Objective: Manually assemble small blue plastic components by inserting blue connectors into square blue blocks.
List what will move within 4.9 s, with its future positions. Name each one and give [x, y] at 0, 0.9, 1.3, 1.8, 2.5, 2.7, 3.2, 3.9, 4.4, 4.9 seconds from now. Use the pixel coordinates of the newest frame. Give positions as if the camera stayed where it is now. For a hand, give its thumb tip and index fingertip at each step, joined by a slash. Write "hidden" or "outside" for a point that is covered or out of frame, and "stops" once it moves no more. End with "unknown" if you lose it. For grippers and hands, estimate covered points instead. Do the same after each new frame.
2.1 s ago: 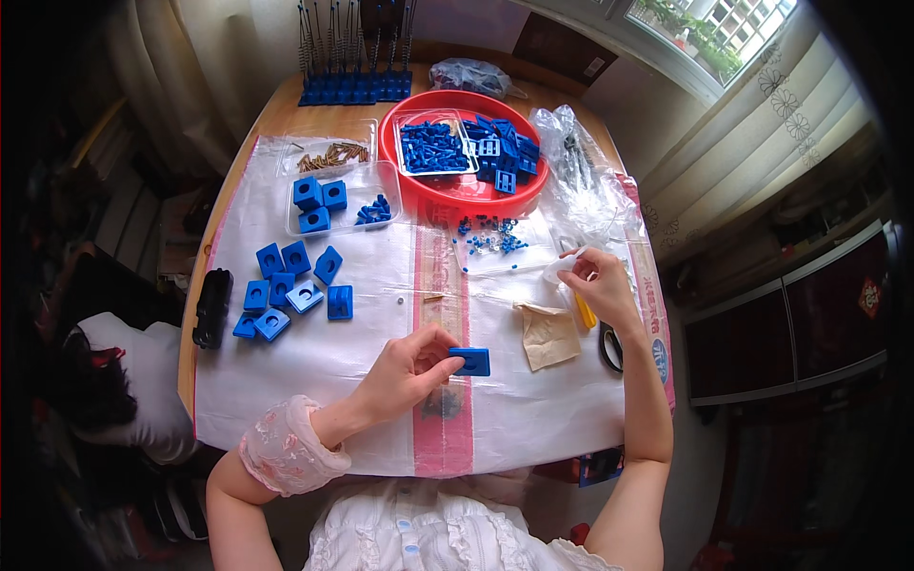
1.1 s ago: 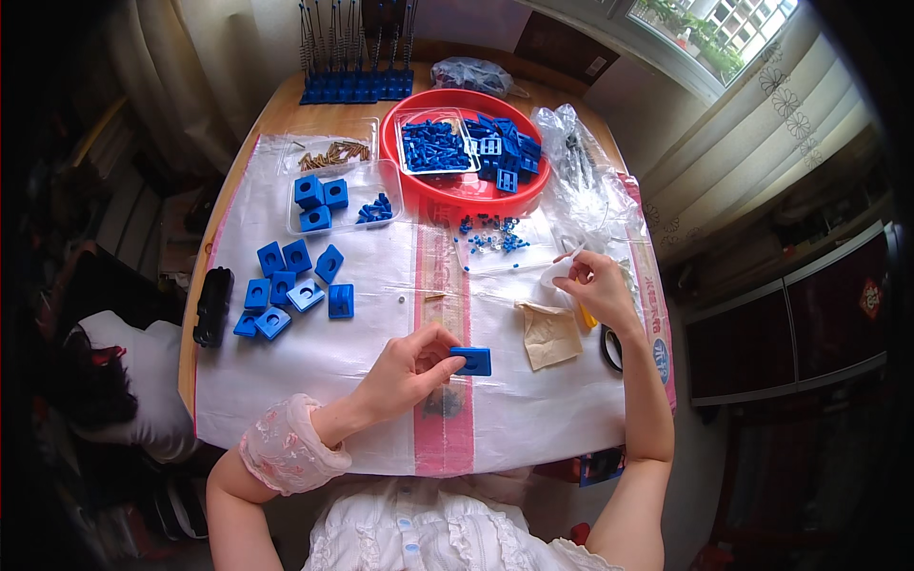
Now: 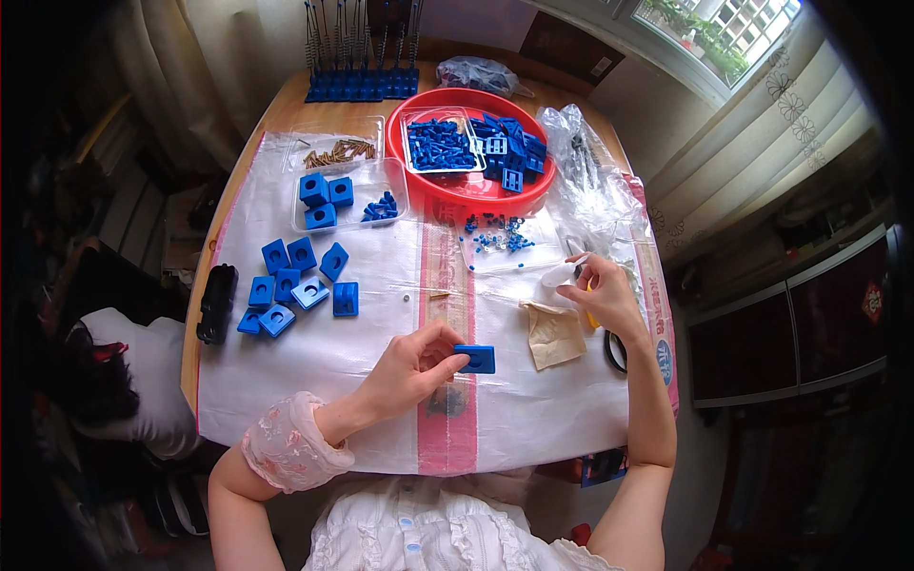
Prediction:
blue square plastic block: [476, 360] [466, 343] [471, 349] [470, 348] [470, 349] [470, 348] [468, 346] [466, 345] [465, 343] [458, 329]
small white plastic bottle: [558, 276] [558, 277] [557, 277] [557, 277] [557, 277] [557, 277] [557, 277] [549, 207] [543, 211] [543, 211]
clear tray of tiny blue and metal parts: [506, 241] [504, 241] [502, 241] [473, 241] [463, 238] stops
left hand: [464, 362]/[461, 353] [456, 348]/[452, 339] [460, 351]/[456, 344] [460, 352]/[456, 343] [458, 355]/[457, 344] [459, 350]/[455, 343] [456, 350]/[454, 340] [456, 348]/[453, 340] [454, 346]/[451, 337] [448, 330]/[446, 321]
right hand: [563, 290]/[574, 270] [507, 288]/[505, 285] [492, 281]/[490, 276] [461, 281]/[462, 277] [447, 277]/[443, 269] [477, 295]/[480, 291] [561, 290]/[570, 266] [541, 217]/[546, 204] [560, 218]/[570, 191] [470, 343]/[470, 317]

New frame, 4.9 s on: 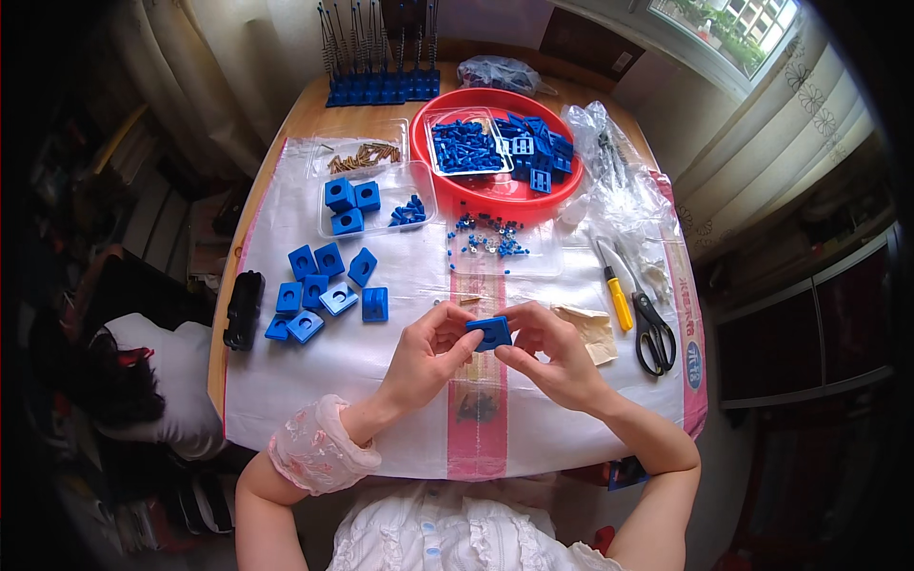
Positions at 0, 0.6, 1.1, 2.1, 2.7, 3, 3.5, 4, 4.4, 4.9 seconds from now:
left hand: [479, 336]/[476, 326] [485, 348]/[498, 322] [485, 350]/[494, 333] [491, 364]/[490, 342] [485, 350]/[492, 335] [485, 352]/[489, 327] [480, 346]/[482, 331] [479, 346]/[484, 328] [487, 354]/[488, 328] [485, 360]/[485, 324]
right hand: [501, 348]/[501, 322] [508, 346]/[508, 335] [504, 354]/[505, 338] [502, 351]/[503, 339] [508, 347]/[507, 341] [508, 345]/[510, 338] [507, 345]/[511, 334] [507, 348]/[516, 344] [508, 347]/[517, 341] [514, 346]/[513, 325]

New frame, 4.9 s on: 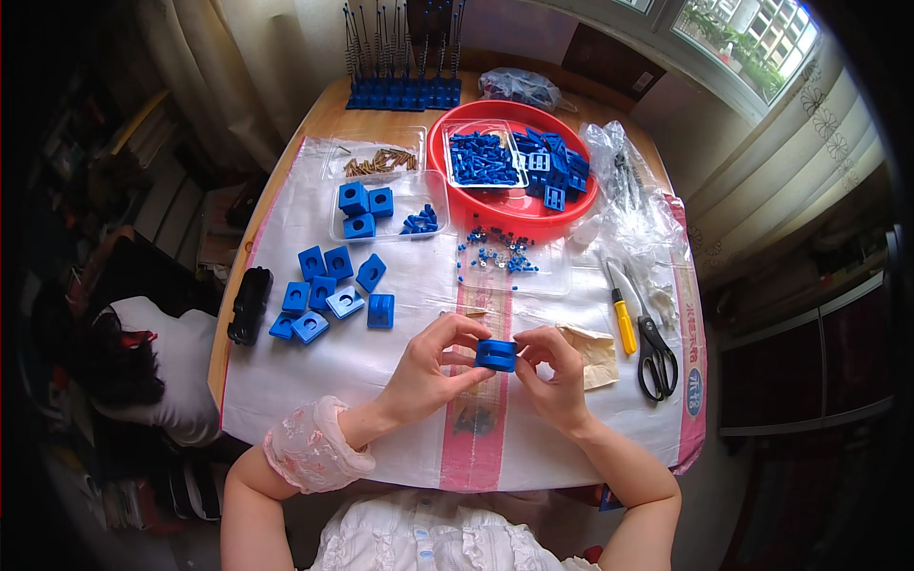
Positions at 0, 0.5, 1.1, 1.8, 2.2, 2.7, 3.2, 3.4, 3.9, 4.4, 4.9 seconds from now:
left hand: [487, 374]/[489, 338] [479, 367]/[493, 340] [478, 369]/[496, 344] [491, 369]/[497, 345] [490, 365]/[496, 350] [492, 378]/[497, 357] [493, 379]/[498, 359] [491, 373]/[494, 353] [489, 366]/[491, 344] [490, 365]/[486, 340] [490, 371]/[489, 348]
right hand: [517, 362]/[517, 341] [501, 375]/[505, 338] [504, 367]/[507, 346] [512, 362]/[516, 335] [503, 367]/[505, 353] [509, 368]/[509, 359] [505, 370]/[507, 358] [503, 369]/[505, 354] [500, 368]/[502, 355] [499, 369]/[503, 354] [501, 370]/[506, 362]

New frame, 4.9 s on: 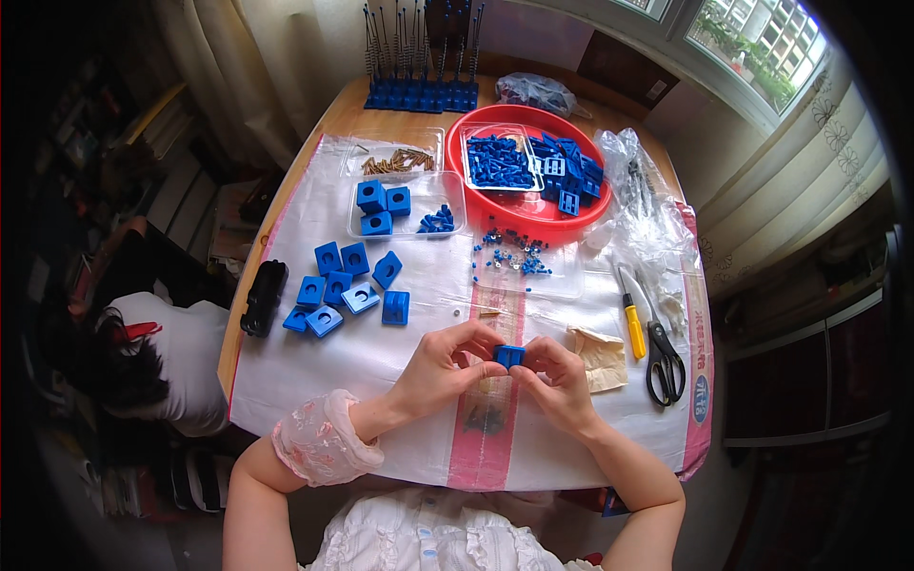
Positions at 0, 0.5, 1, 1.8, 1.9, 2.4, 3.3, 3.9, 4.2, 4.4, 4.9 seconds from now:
blue square plastic block: [508, 357] [509, 357] [507, 363] [511, 359] [511, 356] [499, 363] stops
left hand: [502, 370]/[501, 347] [503, 368]/[502, 346] [497, 376]/[508, 355] [498, 372]/[502, 362] [498, 366]/[499, 351] [459, 194]/[460, 190] [493, 167]/[494, 163] [457, 328]/[471, 309] [454, 327]/[465, 308] [451, 332]/[457, 317] [452, 327]/[447, 322]
right hand: [512, 370]/[518, 362] [513, 373]/[518, 364] [515, 367]/[519, 358] [528, 355]/[525, 354] [527, 352]/[524, 351] [516, 357]/[511, 355] stops

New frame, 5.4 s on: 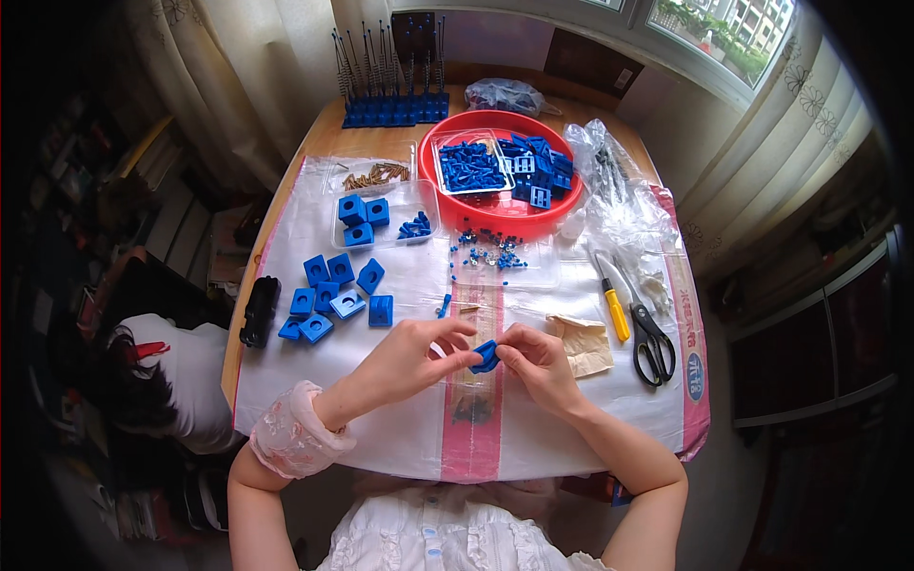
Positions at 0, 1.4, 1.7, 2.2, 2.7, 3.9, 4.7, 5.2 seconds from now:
left hand: [474, 355]/[472, 341] [479, 364]/[484, 340] [476, 364]/[484, 341] [476, 366]/[485, 348] [476, 366]/[485, 352] [473, 367]/[489, 347] [479, 363]/[486, 338] [474, 351]/[484, 323]
right hand: [497, 353]/[491, 348] [495, 362]/[495, 345] [494, 361]/[495, 341] [494, 367]/[498, 350] [494, 366]/[498, 352] [502, 362]/[507, 346] [493, 370]/[499, 329] [487, 377]/[491, 332]

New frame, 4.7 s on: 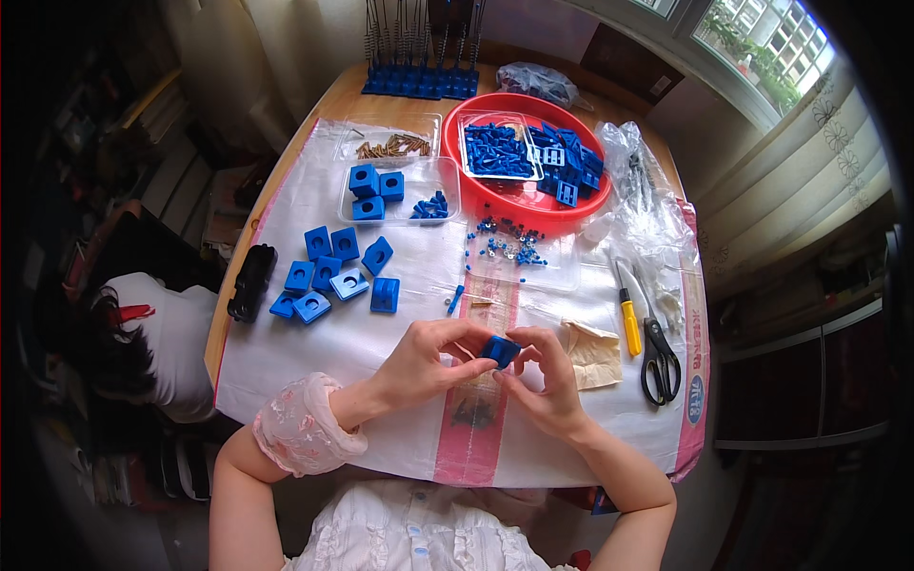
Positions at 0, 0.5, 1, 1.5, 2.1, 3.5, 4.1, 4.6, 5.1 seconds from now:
blue square plastic block: [500, 351] [494, 351] [496, 352] [491, 357] [486, 363] [487, 362] [442, 328] [407, 316] [406, 319]
blue square plastic block: [384, 295] [384, 295] [384, 295] [384, 295] [388, 296] [416, 277] stops
left hand: [488, 364]/[498, 338] [484, 351]/[496, 321] [485, 349]/[504, 332] [477, 352]/[481, 318] [381, 311]/[393, 279] [442, 347]/[458, 306] [446, 353]/[452, 318] [406, 334]/[403, 304] [398, 303]/[387, 271]
right hand: [500, 373]/[513, 330] [493, 380]/[504, 332] [494, 380]/[506, 331] [492, 381]/[499, 337] stops

